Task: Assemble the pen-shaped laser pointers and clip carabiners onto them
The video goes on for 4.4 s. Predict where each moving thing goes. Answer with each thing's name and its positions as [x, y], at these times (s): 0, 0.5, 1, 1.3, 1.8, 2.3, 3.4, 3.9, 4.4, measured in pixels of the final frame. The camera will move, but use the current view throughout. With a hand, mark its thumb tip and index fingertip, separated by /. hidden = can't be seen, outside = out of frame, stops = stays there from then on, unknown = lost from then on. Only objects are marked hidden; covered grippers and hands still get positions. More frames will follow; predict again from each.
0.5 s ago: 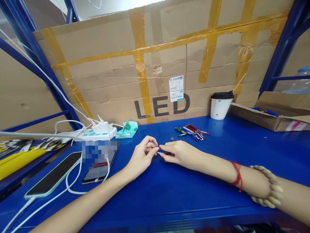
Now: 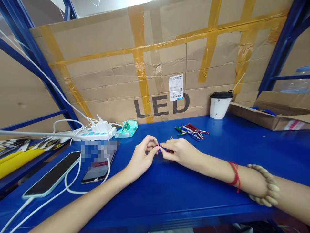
purple laser pointer: hidden hidden hidden hidden hidden hidden [147, 144] [145, 136] [140, 134]
red laser pointer: [168, 151] [170, 143] [170, 144] [169, 145] [162, 146] [156, 147] [154, 148] stops
purple carabiner: [159, 149] [160, 141] [159, 140] [158, 140] [159, 143] [169, 142] [168, 147] stops
left hand: [161, 146]/[158, 146] [162, 144]/[159, 137] [163, 144]/[161, 141] [164, 145]/[160, 139] [165, 149]/[165, 147] [159, 142]/[156, 138] [146, 146]/[149, 145] [148, 137]/[148, 136] [143, 133]/[142, 134]
right hand: [161, 150]/[167, 156] [162, 142]/[166, 149] [163, 142]/[162, 146] [163, 142]/[161, 145] [162, 144]/[159, 146] [168, 140]/[178, 148] [165, 143]/[161, 142] [165, 138]/[158, 138] [149, 148]/[150, 147]

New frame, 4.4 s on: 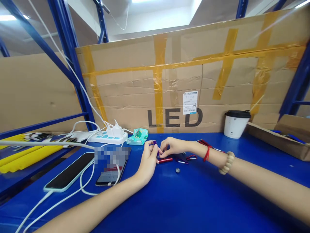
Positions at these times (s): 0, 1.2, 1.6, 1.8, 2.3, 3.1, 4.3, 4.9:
purple laser pointer: [155, 144] [161, 146] [163, 147] [163, 147] [168, 153] [167, 151] [170, 160] [174, 164]
silver button battery: [178, 170] [178, 170] [178, 170] [178, 170] [178, 170] [177, 170] [177, 159] hidden
left hand: [159, 143]/[156, 143] [163, 145]/[163, 145] [165, 149]/[164, 147] [165, 149]/[164, 147] [171, 154]/[171, 153] [170, 151]/[170, 151] [174, 160]/[178, 162] [176, 165]/[180, 165]
right hand: [161, 159]/[161, 158] [170, 156]/[172, 157] [174, 158]/[176, 160] [175, 158]/[176, 160] [177, 149]/[176, 149] [177, 168]/[174, 161] [179, 159]/[178, 159] [179, 168]/[180, 166]

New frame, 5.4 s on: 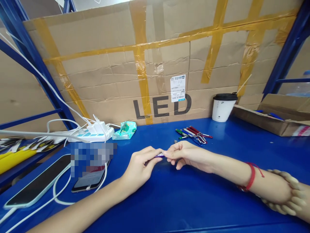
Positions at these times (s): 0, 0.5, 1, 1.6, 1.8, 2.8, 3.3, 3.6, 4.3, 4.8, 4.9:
purple laser pointer: [159, 155] [152, 151] [158, 158] [157, 159] [157, 160] [154, 146] [149, 149] [149, 150] [139, 138] [141, 140] [143, 142]
purple carabiner: [168, 154] [168, 154] hidden hidden hidden [167, 153] [157, 145] [161, 144] [168, 149] [172, 152] [172, 152]
left hand: [161, 157]/[166, 155] [159, 151]/[162, 148] [161, 158]/[165, 158] [161, 160]/[162, 161] [161, 160]/[161, 162] [158, 144]/[158, 150] [154, 140]/[153, 152] [152, 139]/[152, 152] [142, 136]/[143, 144] [145, 139]/[148, 141] [146, 140]/[149, 142]
right hand: [163, 158]/[167, 159] [163, 153]/[163, 145] [165, 159]/[168, 157] [164, 160]/[168, 158] [166, 159]/[169, 160] [172, 154]/[170, 155] [159, 148]/[158, 150] [160, 143]/[159, 146] [167, 150]/[173, 153] [169, 128]/[168, 127] [168, 128]/[169, 128]

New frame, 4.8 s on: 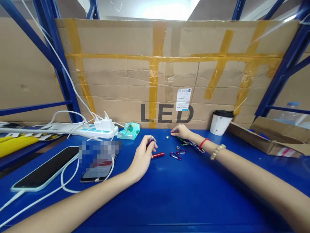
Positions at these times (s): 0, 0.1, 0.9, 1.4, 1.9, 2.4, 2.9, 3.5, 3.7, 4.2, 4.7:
purple laser pointer: [151, 141] [152, 142] [152, 142] [155, 147] [154, 146] [157, 146] [161, 152] [159, 151] [159, 152] [158, 149] [156, 146]
silver button battery: hidden hidden hidden [168, 128] [159, 142] [168, 135] [170, 140] [167, 148] [165, 147] [162, 146] [160, 144]
left hand: [155, 141]/[156, 142] [156, 141]/[157, 144] [157, 142]/[158, 144] [163, 146]/[164, 147] [161, 146]/[163, 144] [158, 147]/[163, 144] [161, 152]/[168, 150] [165, 152]/[167, 150] [165, 152]/[167, 150] [162, 149]/[163, 147] [162, 146]/[164, 147]
right hand: [172, 134]/[171, 133] [170, 133]/[172, 134] [192, 132]/[191, 133] [169, 131]/[167, 127] [166, 144]/[160, 143] [171, 138]/[167, 135] [172, 145]/[169, 141] [172, 152]/[166, 147] [172, 154]/[165, 147] [169, 152]/[166, 144] [164, 160]/[164, 161]

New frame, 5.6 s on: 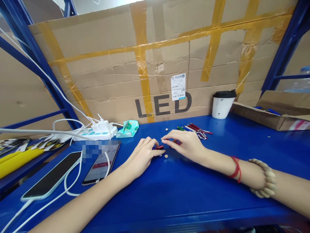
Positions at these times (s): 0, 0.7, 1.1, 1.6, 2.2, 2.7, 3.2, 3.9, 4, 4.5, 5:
purple laser pointer: [155, 148] [155, 147] [154, 148] [149, 140] [150, 140] [153, 146] [154, 146] [146, 141] [147, 141] [148, 144] [144, 141]
silver button battery: [166, 156] [166, 156] [166, 156] hidden hidden [162, 138] [158, 141] [153, 143] [153, 143] hidden hidden
left hand: [156, 151]/[167, 152] [162, 146]/[164, 149] [160, 146]/[163, 147] [155, 140]/[156, 143] [156, 139]/[157, 144] [162, 145]/[163, 148] [162, 146]/[163, 151] [152, 143]/[150, 143] [151, 144]/[152, 144] [153, 145]/[152, 147] [154, 146]/[150, 144]
right hand: [166, 141]/[163, 141] [165, 142]/[161, 142] [163, 146]/[161, 146] [161, 157]/[159, 146] [165, 152]/[162, 152] [165, 139]/[163, 137] [164, 144]/[157, 138] [168, 137]/[164, 136] [167, 138]/[163, 137] [167, 140]/[163, 138] [163, 151]/[160, 149]

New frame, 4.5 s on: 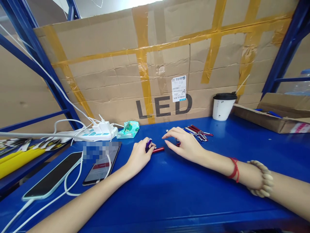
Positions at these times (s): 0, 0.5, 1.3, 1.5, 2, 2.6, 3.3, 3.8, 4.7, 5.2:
purple laser pointer: [148, 145] [144, 142] [146, 145] [146, 144] [143, 142] [143, 141] [154, 150] [158, 148] hidden hidden
left hand: [154, 146]/[152, 148] [154, 148]/[151, 145] [156, 154]/[150, 145] [157, 155]/[149, 145] [161, 148]/[147, 143] [161, 143]/[148, 143] [156, 140]/[156, 153] [161, 141]/[157, 153] [153, 137]/[156, 148] [154, 138]/[157, 148]
right hand: [167, 141]/[163, 140] [164, 152]/[160, 150] [163, 153]/[159, 150] [163, 153]/[159, 150] [161, 147]/[156, 146] [160, 148]/[157, 143] [163, 143]/[160, 143] [161, 148]/[158, 149] [166, 131]/[166, 132] [166, 139]/[166, 140]

